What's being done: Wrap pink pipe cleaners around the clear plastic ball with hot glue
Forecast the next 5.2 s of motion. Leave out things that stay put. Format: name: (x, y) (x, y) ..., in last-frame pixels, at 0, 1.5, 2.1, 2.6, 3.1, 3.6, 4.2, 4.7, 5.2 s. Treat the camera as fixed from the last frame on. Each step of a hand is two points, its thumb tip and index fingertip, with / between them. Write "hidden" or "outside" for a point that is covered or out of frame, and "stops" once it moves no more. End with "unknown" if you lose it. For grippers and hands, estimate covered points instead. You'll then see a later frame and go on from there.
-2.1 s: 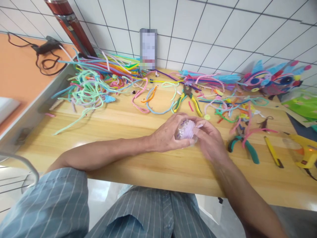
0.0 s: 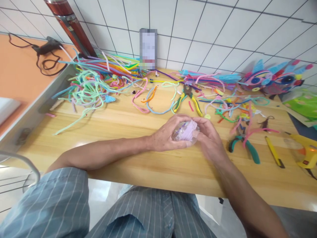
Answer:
clear plastic ball with pink pipe cleaners: (186, 132) (187, 134) (183, 131) (185, 131) (184, 126) stops
yellow hot glue gun: (307, 149) (307, 149) hidden hidden (283, 115) (233, 133) (228, 134) (224, 135) (224, 135)
left hand: (190, 146)/(193, 122) (187, 143)/(190, 124) (186, 137)/(186, 120) (187, 140)/(189, 122) (185, 136)/(185, 116) stops
right hand: (190, 131)/(192, 121) (205, 119)/(204, 117) (301, 138)/(295, 147) unknown

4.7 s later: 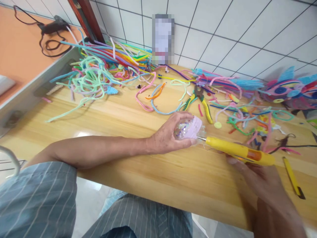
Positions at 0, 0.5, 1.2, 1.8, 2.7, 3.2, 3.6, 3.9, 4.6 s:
right hand: (224, 157)/(222, 153) (225, 157)/(223, 154) (227, 155)/(224, 156) (227, 156)/(224, 158) (227, 156)/(226, 157) (227, 157)/(225, 156) (227, 156)/(227, 161) (228, 156)/(226, 155) (229, 156)/(227, 154)

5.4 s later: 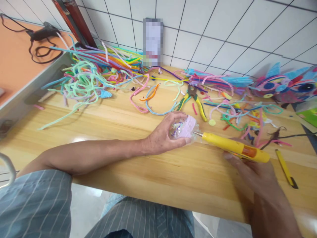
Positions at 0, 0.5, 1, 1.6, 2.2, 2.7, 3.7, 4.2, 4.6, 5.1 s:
yellow hot glue gun: (236, 147) (233, 148) (232, 148) (301, 129) outside outside outside hidden hidden hidden
right hand: (223, 151)/(222, 148) (222, 151)/(220, 149) (221, 152)/(219, 152) (277, 137)/(271, 135) (313, 159)/(316, 163) (307, 160)/(316, 167) outside unknown

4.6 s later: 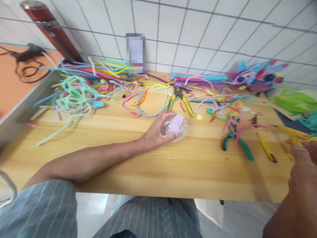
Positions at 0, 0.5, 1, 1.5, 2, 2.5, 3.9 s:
yellow utility knife: (266, 147) (266, 147) (264, 144) (262, 141) (259, 137) hidden (187, 131)

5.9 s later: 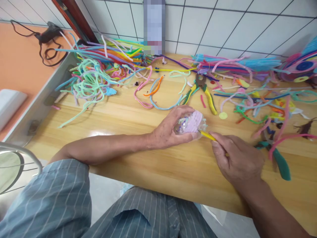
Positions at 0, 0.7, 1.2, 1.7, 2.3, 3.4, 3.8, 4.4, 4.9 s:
yellow utility knife: (209, 137) (211, 140) (199, 143) (199, 142) (206, 140) hidden hidden (223, 139) (223, 139)
left hand: (195, 138)/(197, 113) (196, 132)/(193, 111) (195, 125)/(191, 107) (195, 124)/(190, 107) (191, 116)/(188, 105) (190, 116)/(186, 105) (190, 119)/(187, 106) (193, 127)/(189, 110) (196, 136)/(191, 114)
right hand: (214, 141)/(208, 133) (214, 142)/(208, 137) (205, 144)/(196, 137) (205, 144)/(195, 138) (210, 141)/(204, 141) (193, 136)/(200, 115) (191, 138)/(200, 117) (189, 140)/(198, 121) (188, 141)/(195, 129)

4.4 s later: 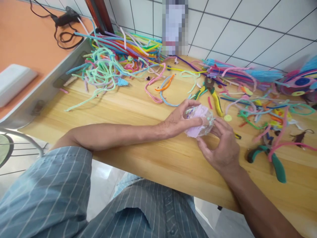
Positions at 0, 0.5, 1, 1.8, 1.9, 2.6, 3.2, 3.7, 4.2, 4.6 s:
yellow utility knife: (235, 136) (235, 136) (231, 130) (232, 134) (225, 135) (218, 136) (228, 130) (231, 137) (222, 137) (221, 136)
left hand: (206, 121)/(200, 107) (208, 130)/(202, 111) (205, 131)/(203, 111) (205, 132)/(206, 113) stops
right hand: (196, 136)/(208, 118) (195, 137)/(204, 126) (220, 131)/(222, 125) (233, 139)/(227, 131) (226, 140)/(220, 134) (222, 142)/(215, 134) (227, 140)/(222, 131) (233, 143)/(227, 136) (230, 147)/(220, 136) (229, 146)/(220, 133)

